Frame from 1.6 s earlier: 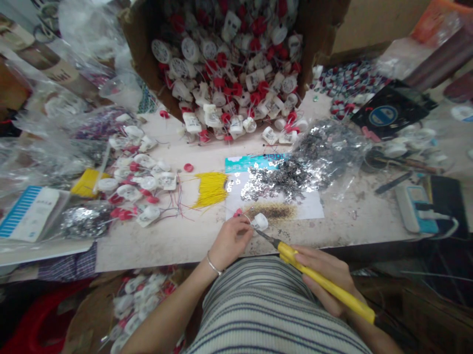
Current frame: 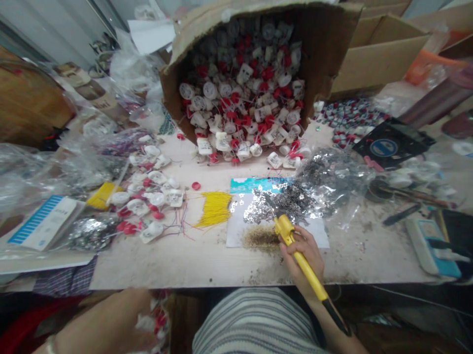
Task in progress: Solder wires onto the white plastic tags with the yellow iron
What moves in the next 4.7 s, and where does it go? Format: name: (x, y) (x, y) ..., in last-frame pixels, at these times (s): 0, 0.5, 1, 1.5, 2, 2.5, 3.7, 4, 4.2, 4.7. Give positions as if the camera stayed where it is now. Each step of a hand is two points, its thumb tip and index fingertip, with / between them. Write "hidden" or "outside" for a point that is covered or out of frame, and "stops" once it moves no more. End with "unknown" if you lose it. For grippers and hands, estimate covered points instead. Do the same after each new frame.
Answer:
yellow soldering iron: (300, 256) (306, 263) (317, 264) (296, 249) (305, 256) (290, 267) (337, 311) (341, 321) (341, 322) (311, 264)
white plastic tag with red cap: (275, 160) (275, 160) (262, 155) (264, 244) (273, 241) (270, 246) (274, 240) stops
left hand: (157, 326)/(153, 318) (271, 177)/(269, 169) (269, 162)/(262, 146) (264, 270)/(260, 230) (230, 253)/(231, 255) (245, 258)/(251, 256) (265, 249)/(267, 252) (266, 247)/(268, 252) (267, 247)/(267, 253) (274, 253)/(267, 238)
right hand: (283, 248)/(287, 254) (290, 250)/(290, 259) (304, 254)/(308, 266) (275, 243)/(284, 248) (291, 245)/(293, 251) (275, 259)/(277, 266) (323, 303)/(317, 282) (329, 315)/(317, 292) (328, 314)/(315, 292) (297, 253)/(297, 257)

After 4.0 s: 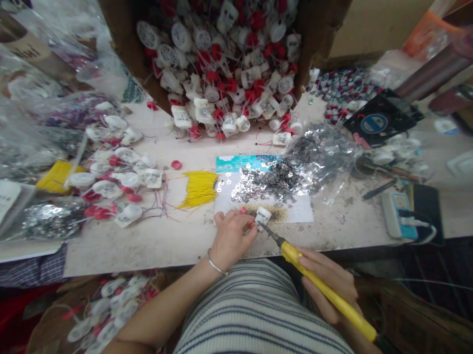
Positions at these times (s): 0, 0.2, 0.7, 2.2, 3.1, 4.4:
yellow soldering iron: (320, 284) (320, 285) (296, 238) (286, 243) (298, 260) (279, 220)
white plastic tag with red cap: (262, 216) (262, 216) (262, 218) (245, 228) (249, 233) (253, 236)
left hand: (253, 225)/(255, 230) (254, 225)/(254, 231) (261, 231)/(254, 216) (238, 212)/(238, 209) (242, 217)/(241, 222) (222, 200)/(222, 200)
right hand: (309, 280)/(300, 263) (309, 279)/(299, 263) (283, 229)/(283, 233) (273, 236)/(274, 234) (287, 257)/(278, 242) (274, 218)/(267, 214)

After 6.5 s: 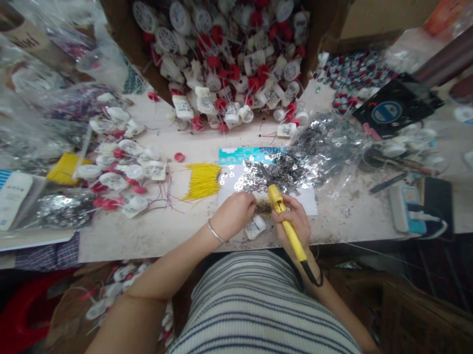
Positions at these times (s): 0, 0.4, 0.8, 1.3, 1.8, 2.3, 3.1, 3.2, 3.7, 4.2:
yellow soldering iron: (286, 223) (316, 249) (312, 250) (305, 236) (280, 228) (284, 221) (290, 233) (296, 239) (311, 276) (319, 280)
white plastic tag with red cap: (255, 227) (255, 227) (255, 227) (255, 227) (254, 227) (261, 217) (260, 218) (258, 218) (257, 213) (258, 214)
left hand: (252, 203)/(251, 209) (258, 198)/(257, 202) (258, 197)/(256, 201) (256, 200)/(255, 200) (246, 201)/(247, 198) (255, 236)/(258, 236) (253, 226)/(255, 227) (250, 227)/(253, 227) (249, 222)/(251, 228) (249, 221)/(251, 229)
right hand: (276, 217)/(276, 219) (304, 244)/(307, 229) (302, 246)/(297, 229) (291, 232)/(298, 216) (262, 229)/(268, 230) (269, 215)/(276, 220) (275, 227)/(278, 230) (286, 235)/(293, 226) (303, 274)/(292, 260) (307, 273)/(296, 258)

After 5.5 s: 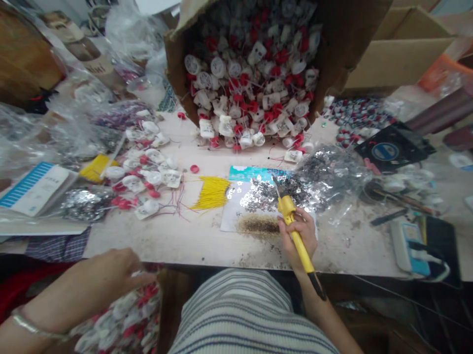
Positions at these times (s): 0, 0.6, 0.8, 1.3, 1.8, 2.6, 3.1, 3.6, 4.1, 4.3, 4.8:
yellow soldering iron: (295, 234) (307, 255) (315, 258) (280, 241) (293, 248) (287, 238) (319, 298) (320, 305) (314, 281) (290, 249) (274, 252)
white plastic tag with red cap: (293, 156) (294, 154) (283, 150) (261, 230) (267, 231) (269, 227) (268, 230) (268, 228) (268, 229) (268, 229) (249, 238)
left hand: (159, 267)/(145, 270) (293, 162)/(293, 153) (285, 161)/(284, 150) (260, 241)/(260, 229) (256, 253)/(255, 256) (252, 255)/(256, 253) (257, 239)/(258, 239) (258, 237)/(259, 238) (263, 239)/(261, 234) (263, 241)/(261, 235) (239, 217)/(242, 217)
right hand: (282, 226)/(286, 233) (295, 243)/(298, 252) (301, 245)/(305, 256) (270, 235)/(271, 238) (282, 239)/(284, 244) (271, 231)/(279, 233) (304, 289)/(306, 269) (309, 299)/(303, 278) (300, 272)/(305, 259) (282, 240)/(281, 243) (263, 243)/(263, 246)

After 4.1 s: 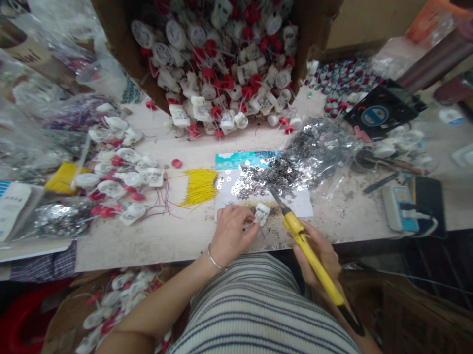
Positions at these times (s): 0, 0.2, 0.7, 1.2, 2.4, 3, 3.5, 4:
yellow soldering iron: (310, 256) (285, 229) (269, 235) (296, 252) (265, 238) (278, 214) (271, 215) (314, 266)
white plastic tag with red cap: (261, 213) (260, 214) (243, 225) (245, 232) (246, 232) (257, 231) stops
left hand: (257, 224)/(255, 220) (257, 226)/(255, 220) (231, 206)/(234, 206) (234, 215)/(233, 220) (237, 214)/(237, 218) (213, 194)/(211, 191) (210, 187)/(213, 187) (258, 205)/(257, 210)
right hand: (296, 249)/(299, 237) (276, 222)/(275, 225) (258, 228)/(257, 231) (286, 250)/(281, 233) (255, 234)/(254, 236) (275, 212)/(267, 205) (265, 215)/(262, 208) (302, 261)/(302, 246)

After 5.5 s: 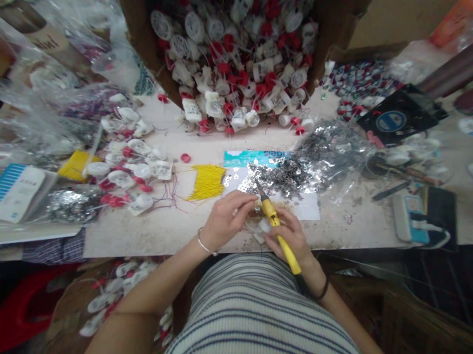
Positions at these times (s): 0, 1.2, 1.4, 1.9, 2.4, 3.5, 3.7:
yellow soldering iron: (279, 234) (294, 238) (306, 263) (320, 283) (322, 269) (295, 220) (293, 225)
white plastic tag with red cap: (262, 230) (264, 220) (260, 218) (262, 217) (261, 218) hidden hidden
left hand: (254, 208)/(261, 204) (257, 226)/(260, 228) (255, 227)/(257, 229) (254, 225)/(256, 231) (253, 225)/(255, 232) (157, 255)/(149, 251) (204, 175)/(202, 164)
right hand: (268, 233)/(272, 235) (280, 231)/(284, 229) (297, 255)/(296, 244) (309, 279)/(300, 263) (307, 263)/(320, 246) (280, 214)/(285, 221) (279, 219)/(284, 225)

